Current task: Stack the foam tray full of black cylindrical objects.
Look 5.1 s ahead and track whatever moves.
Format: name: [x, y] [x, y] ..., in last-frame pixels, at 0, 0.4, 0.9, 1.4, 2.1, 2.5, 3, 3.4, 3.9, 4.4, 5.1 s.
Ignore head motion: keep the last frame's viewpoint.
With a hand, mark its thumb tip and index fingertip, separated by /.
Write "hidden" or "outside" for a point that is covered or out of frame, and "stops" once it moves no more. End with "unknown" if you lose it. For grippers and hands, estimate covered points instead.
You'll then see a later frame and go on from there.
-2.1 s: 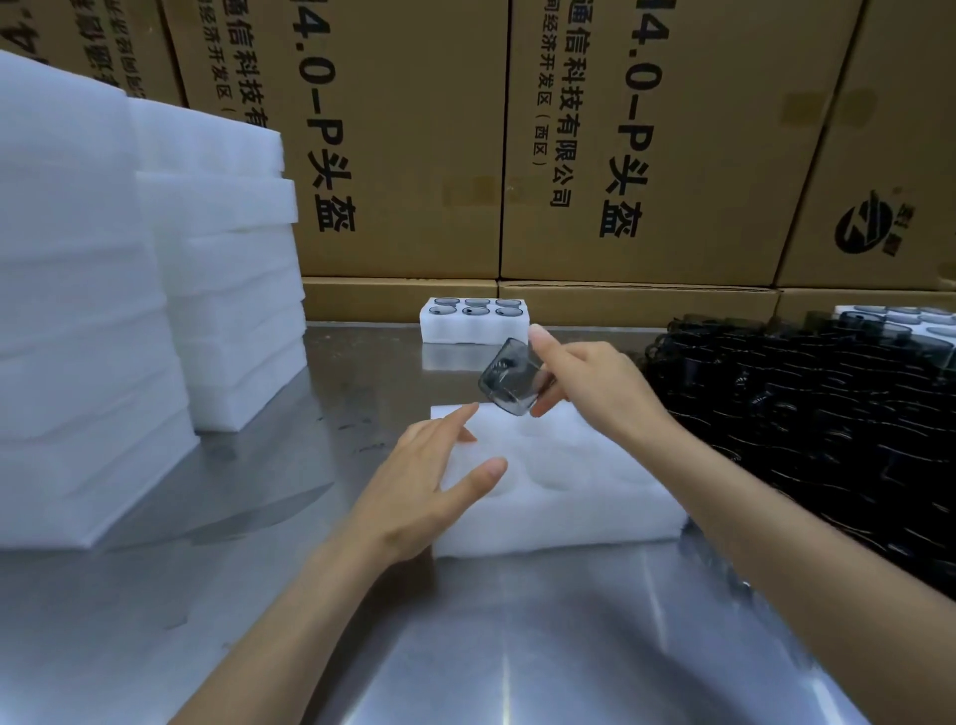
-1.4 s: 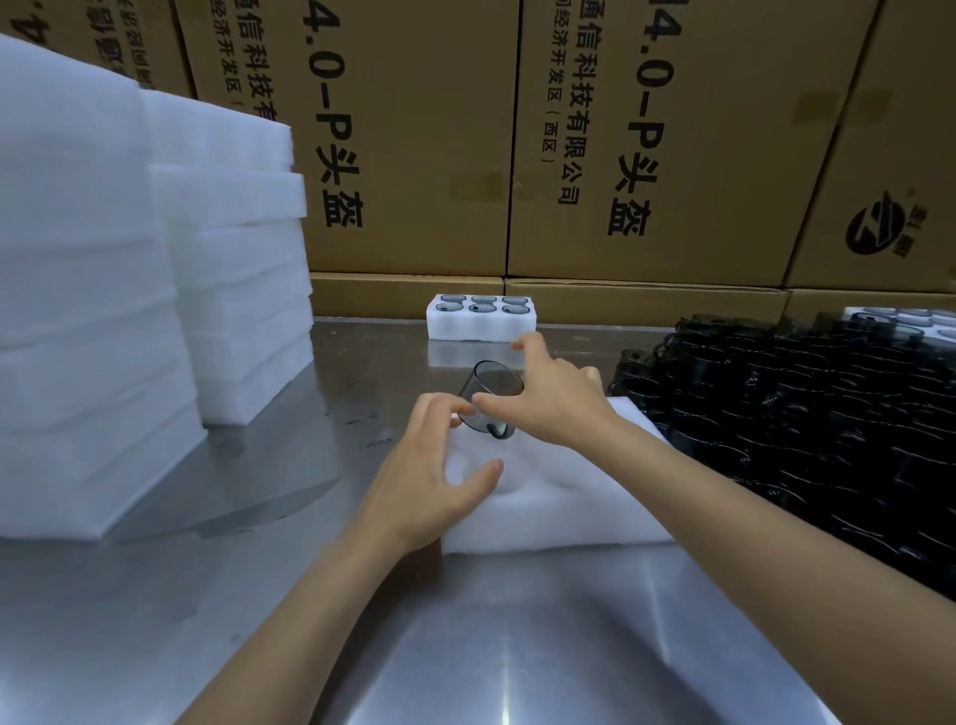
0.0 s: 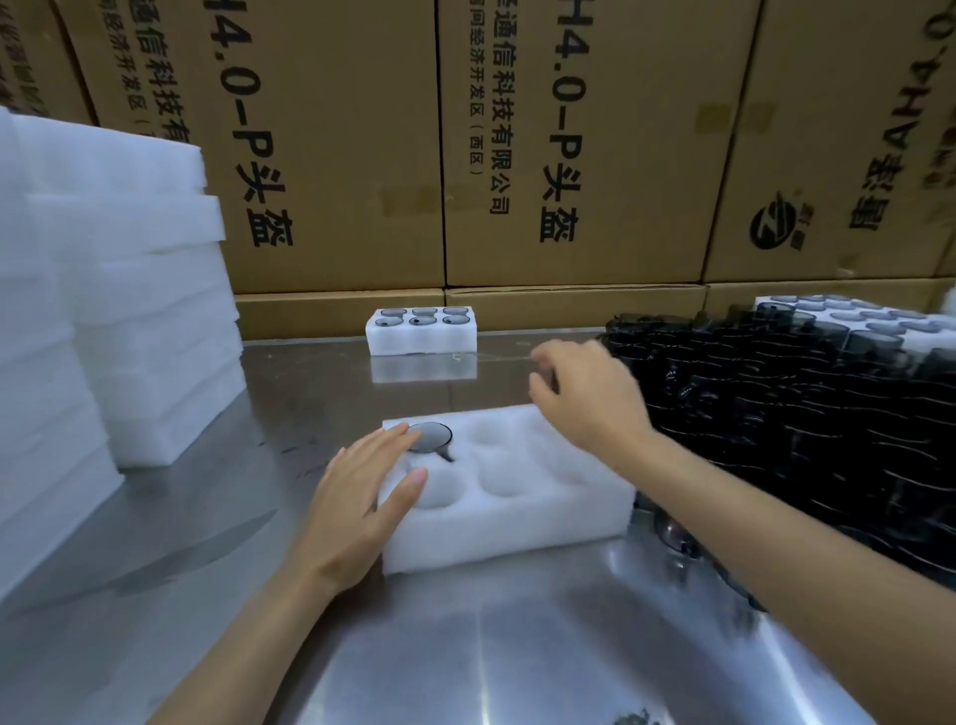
smoky black glass cup: hidden hidden [686, 358] [488, 411] [490, 420] [490, 424] [488, 435] stops
smoky black glass cup: hidden hidden hidden hidden hidden hidden hidden hidden [735, 397] [567, 403] [543, 419]
left hand: [415, 470]/[423, 426] [418, 464]/[434, 439] [418, 463]/[436, 442] [421, 465]/[436, 442] [437, 458]/[450, 415] [511, 472]/[487, 410] [516, 478]/[486, 422] [515, 478]/[497, 441] [511, 479]/[496, 438] [506, 474]/[463, 506] [502, 466]/[463, 503]
right hand: [533, 368]/[533, 350] [681, 361]/[713, 366] [703, 327]/[699, 353] [504, 394]/[493, 403] [527, 394]/[492, 368] [520, 437]/[475, 407] [522, 432]/[511, 400] [690, 372]/[708, 361] [752, 374]/[751, 372] [561, 357]/[566, 396] [545, 415]/[541, 421]

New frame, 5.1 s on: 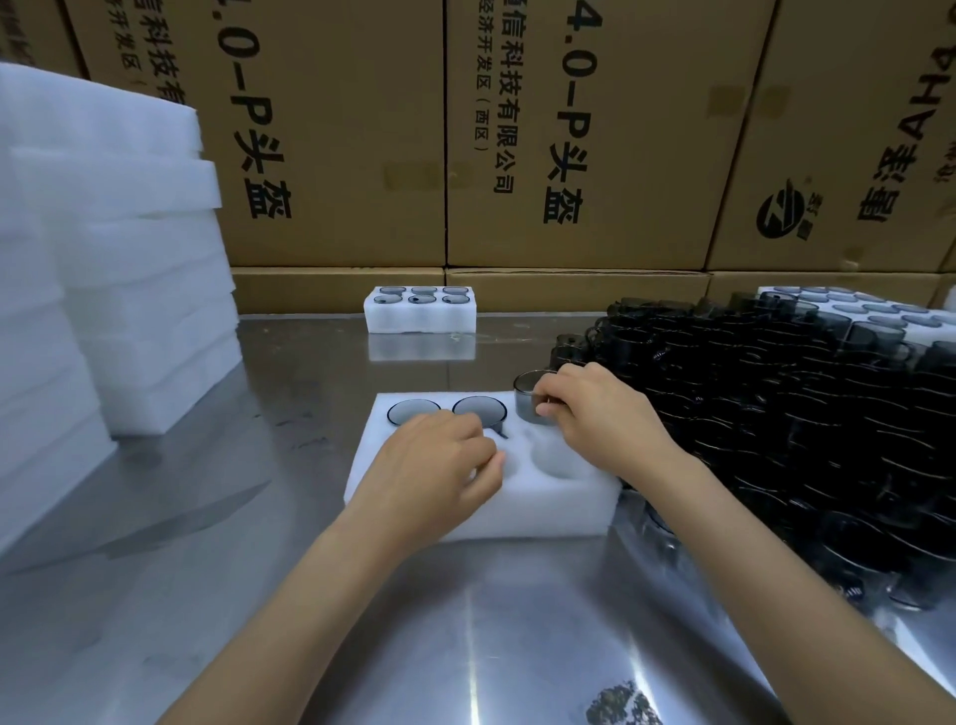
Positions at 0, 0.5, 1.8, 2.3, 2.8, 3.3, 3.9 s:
smoky black glass cup: [539, 398] [553, 399] [546, 416] stops
smoky black glass cup: hidden hidden hidden hidden [650, 428] [561, 454] [568, 453]
left hand: [497, 443]/[456, 479] [547, 428]/[546, 363] [556, 432]/[543, 415] [512, 452]/[519, 458] [499, 446]/[511, 464] [506, 448]/[519, 469] [535, 462]/[536, 416]
right hand: [542, 394]/[538, 401] [578, 372]/[545, 341] [553, 424]/[548, 427] [764, 405]/[805, 410] [623, 401]/[640, 413] [517, 413]/[558, 422] [582, 404]/[553, 377]

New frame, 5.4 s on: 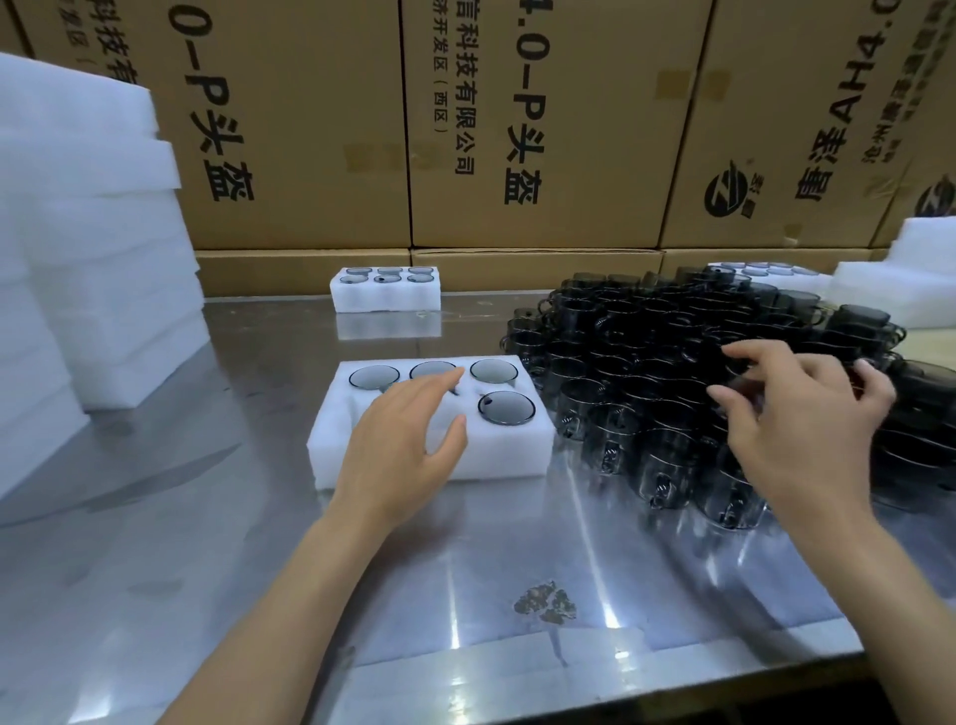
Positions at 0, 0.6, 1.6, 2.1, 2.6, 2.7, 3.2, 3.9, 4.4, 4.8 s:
smoky black glass cup: [751, 392] [443, 390] [432, 398] [428, 417] [437, 408] stops
smoky black glass cup: hidden hidden hidden hidden hidden hidden [712, 365] [467, 357] [359, 390] [356, 398]
left hand: [460, 415]/[462, 370] [428, 417]/[423, 352] [437, 408]/[431, 363] [445, 439]/[443, 388] [454, 449]/[439, 391] [451, 444]/[437, 394] [429, 425]/[440, 414] [348, 399]/[329, 346] [297, 373]/[337, 357] [287, 365]/[340, 367]
right hand: [718, 394]/[725, 361] [456, 388]/[429, 356] [428, 394]/[412, 352] [429, 410]/[422, 375] [448, 385]/[449, 373] [520, 332]/[516, 310] [699, 354]/[717, 364] [443, 350]/[468, 354] [315, 374]/[348, 356] [313, 388]/[355, 372]

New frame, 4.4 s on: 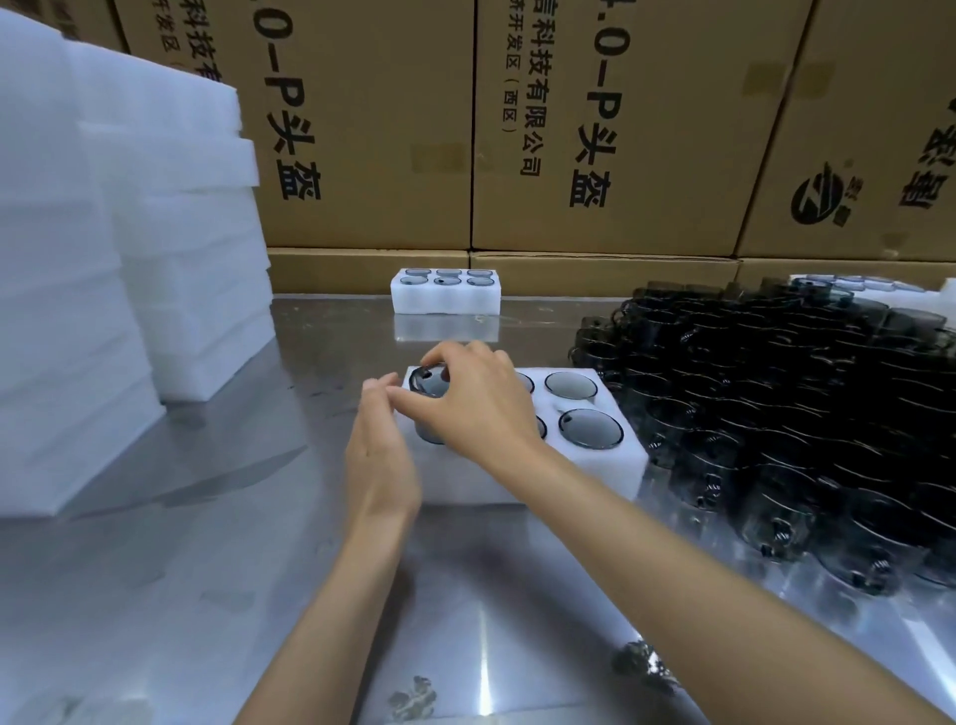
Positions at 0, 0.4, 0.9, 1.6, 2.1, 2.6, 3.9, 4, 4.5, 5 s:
white foam tray: [512, 433] [512, 433] [512, 433] [511, 435] [457, 383] [434, 331] [446, 258] stops
smoky black glass cup: [446, 386] [446, 386] [446, 386] [443, 385] [401, 342] [388, 302] [418, 237] stops
smoky black glass cup: [520, 384] [520, 384] [520, 384] [506, 385] [455, 343] [431, 300] [450, 238] stops
smoky black glass cup: [571, 386] [571, 386] [571, 386] [570, 384] [513, 346] [480, 304] [482, 239] stops
smoky black glass cup: [590, 429] [590, 429] [590, 429] [590, 427] [521, 382] [486, 326] [481, 245] stops
smoky black glass cup: [533, 429] [533, 429] [533, 429] [513, 427] [455, 379] [432, 322] [446, 243] stops
smoky black glass cup: [433, 401] [429, 408] [432, 415] [438, 427] [393, 377] [383, 326] [412, 243] stops
left hand: [378, 382]/[413, 365] [368, 372]/[418, 376] [433, 440]/[420, 393] [447, 436]/[391, 399] [376, 385]/[386, 377] [376, 332]/[373, 318] [398, 331]/[396, 318] [397, 331]/[395, 317] [405, 335]/[403, 319] [402, 327]/[399, 318]
right hand: [391, 382]/[422, 363] [389, 397]/[428, 380] [407, 475]/[407, 389] [565, 420]/[606, 383] [532, 387]/[555, 362] [487, 334]/[487, 318] [484, 238]/[493, 257] [472, 239]/[495, 257] [466, 266]/[503, 270] [467, 306]/[500, 299]

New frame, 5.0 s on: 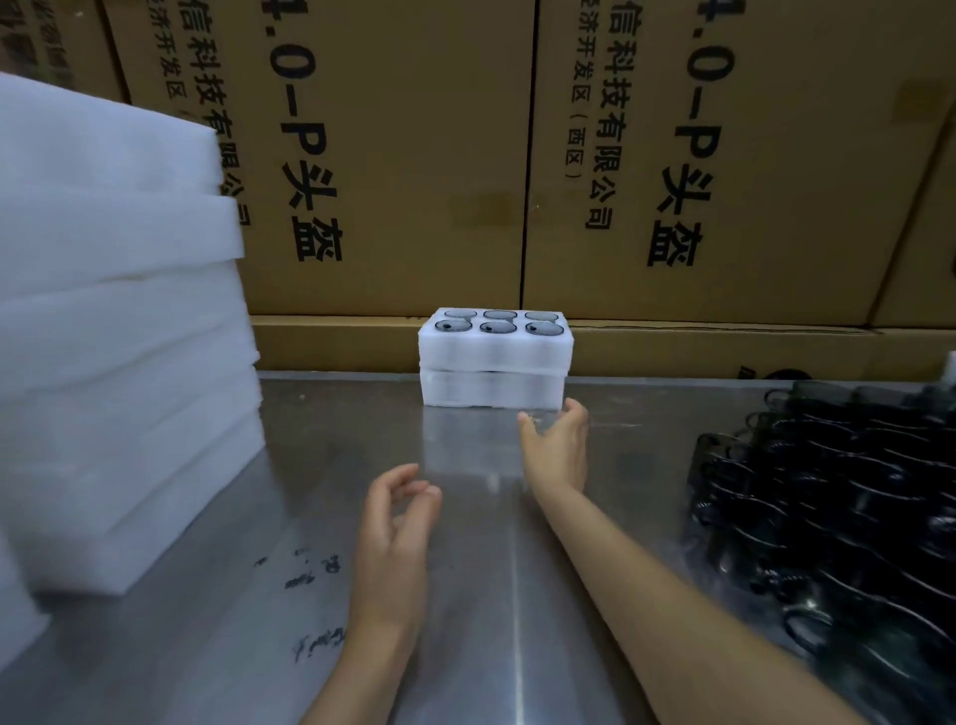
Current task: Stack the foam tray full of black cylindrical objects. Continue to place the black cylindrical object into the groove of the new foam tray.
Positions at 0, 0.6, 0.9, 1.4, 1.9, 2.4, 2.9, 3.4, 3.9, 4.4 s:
left hand: [432, 487]/[428, 460] outside outside outside unknown
right hand: [523, 412]/[568, 400] [573, 671]/[555, 670] outside outside outside outside outside outside outside outside

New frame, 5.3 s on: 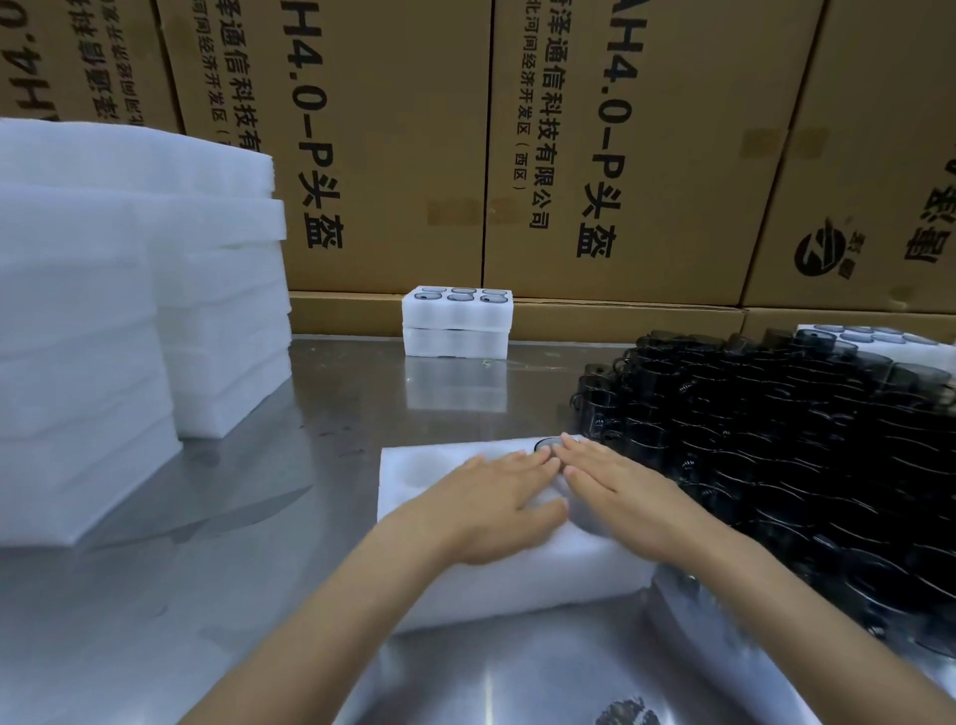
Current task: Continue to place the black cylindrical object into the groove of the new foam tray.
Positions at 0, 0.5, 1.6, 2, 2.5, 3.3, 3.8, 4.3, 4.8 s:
smoky black glass cup: hidden hidden [493, 399] [430, 425] [424, 441] [423, 453] stops
smoky black glass cup: hidden hidden hidden hidden hidden hidden [627, 446] [622, 437] [492, 437]
left hand: [559, 497]/[564, 446] [564, 495]/[552, 440] [457, 376]/[467, 315] [430, 420]/[433, 375] [432, 446]/[409, 385] [360, 433]/[379, 412] [360, 433]/[386, 427] [357, 434]/[392, 430] [379, 444]/[408, 434]
right hand: [564, 465]/[545, 434] [551, 458]/[540, 440] [522, 407]/[508, 409] [477, 407]/[437, 416] [448, 438]/[429, 394] [535, 394]/[519, 382] [619, 417]/[632, 427] [620, 407]/[634, 430] [481, 416]/[489, 429]

